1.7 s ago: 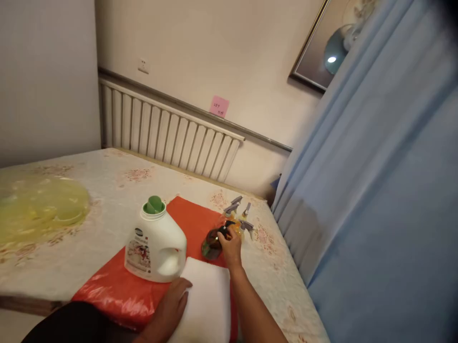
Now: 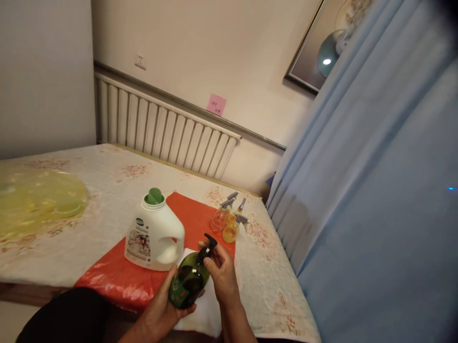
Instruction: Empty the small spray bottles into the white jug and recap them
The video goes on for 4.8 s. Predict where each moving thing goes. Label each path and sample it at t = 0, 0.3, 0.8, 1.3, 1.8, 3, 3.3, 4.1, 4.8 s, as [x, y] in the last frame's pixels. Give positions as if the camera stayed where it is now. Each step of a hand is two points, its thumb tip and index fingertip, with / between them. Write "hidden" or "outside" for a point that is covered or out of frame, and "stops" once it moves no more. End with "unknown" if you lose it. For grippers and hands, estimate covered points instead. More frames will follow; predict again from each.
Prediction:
dark green bottle: [189, 281] [188, 282] [187, 282] [188, 282] [187, 284] [187, 287] [187, 287] [187, 288] [179, 291]
black pump cap with tube: [208, 246] [206, 249] [208, 249] [210, 249] [211, 250] [227, 242] [225, 242] [227, 240] [226, 231]
left hand: [182, 266]/[193, 270] [182, 266]/[192, 272] [181, 267]/[192, 273] [182, 268]/[193, 273] [182, 269]/[195, 273] [181, 271]/[192, 278] [180, 272]/[192, 278] [182, 273]/[194, 277] [174, 278]/[182, 277]
right hand: [204, 260]/[204, 242] [203, 261]/[204, 244] [203, 261]/[205, 243] [202, 262]/[206, 243] [201, 265]/[207, 248] [224, 246]/[228, 239] [222, 247]/[227, 239] [225, 245]/[229, 240] [224, 227]/[224, 230]

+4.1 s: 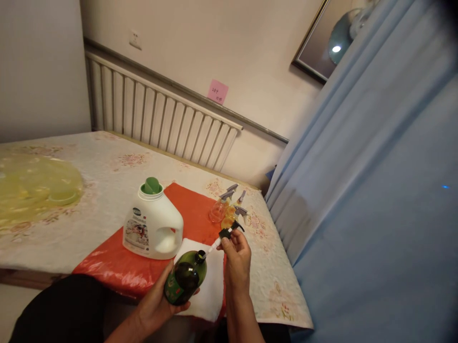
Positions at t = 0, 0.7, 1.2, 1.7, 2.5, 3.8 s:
dark green bottle: [185, 277] [177, 279] [175, 282] [178, 279] [189, 273] [198, 251]
black pump cap with tube: [227, 232] [225, 222] [207, 231] [205, 234] [205, 234] hidden
left hand: [180, 263]/[192, 266] [172, 267]/[180, 266] [170, 268]/[178, 268] [173, 266]/[181, 266] [180, 265]/[191, 260] [183, 250]/[191, 252]
right hand: [224, 237]/[228, 232] [222, 219]/[223, 221] [205, 229]/[208, 227] unknown

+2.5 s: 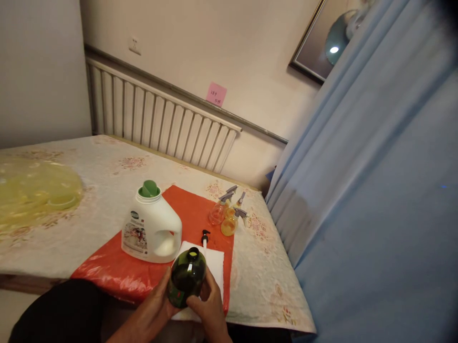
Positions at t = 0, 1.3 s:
dark green bottle: [187, 277] [196, 255]
left hand: [178, 269]/[189, 263] [181, 254]/[189, 255]
right hand: [186, 300]/[196, 259] [212, 260]/[205, 240]

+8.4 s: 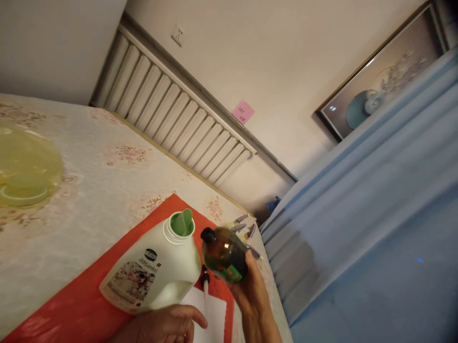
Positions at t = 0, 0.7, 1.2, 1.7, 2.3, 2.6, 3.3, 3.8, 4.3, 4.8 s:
dark green bottle: [226, 255] [215, 337] [202, 335] [206, 340] [205, 324] [206, 320] [207, 321] [204, 324] stops
black pump cap with tube: [205, 278] [205, 278] [205, 278] [208, 271] [260, 257] [279, 263] [247, 296] [239, 304] [241, 308] [240, 309]
left hand: [192, 323]/[205, 326] [203, 322]/outside [191, 307]/[209, 329] [196, 310]/[214, 325] [194, 297]/[205, 310] [196, 296]/[206, 307] [196, 297]/[207, 307] stops

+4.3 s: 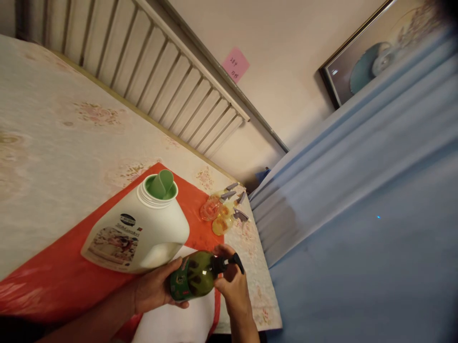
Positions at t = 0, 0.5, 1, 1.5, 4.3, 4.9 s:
dark green bottle: [193, 276] [194, 276] [193, 278] [195, 276] [167, 179] [167, 179]
black pump cap with tube: [227, 262] [225, 263] [225, 263] [226, 258] [178, 165] [178, 165]
left hand: [184, 257]/[199, 260] [183, 257]/[198, 262] [183, 257]/[200, 261] [185, 259]/[201, 257] [188, 278]/[200, 270] [188, 279]/[201, 271]
right hand: [213, 278]/[220, 253] [216, 275]/[219, 251] [215, 273]/[217, 257] [219, 268]/[220, 256] [217, 222]/[227, 222] [223, 225]/[233, 224]

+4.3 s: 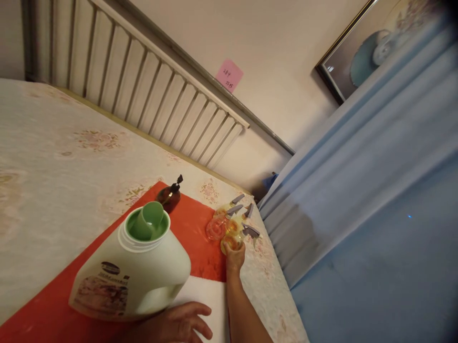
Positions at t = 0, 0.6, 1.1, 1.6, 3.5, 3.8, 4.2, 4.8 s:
yellow spray bottle with grey trigger: [233, 241] [238, 245] [239, 276] hidden hidden outside outside outside
left hand: [194, 328]/[209, 313] [194, 330]/[210, 314] [190, 337]/[202, 320] [202, 326]/[195, 322] [216, 311]/[208, 303] outside/[262, 319] outside/[263, 340] outside
right hand: [226, 240]/[237, 239] [233, 244]/[244, 241] [235, 280]/[248, 269] unknown

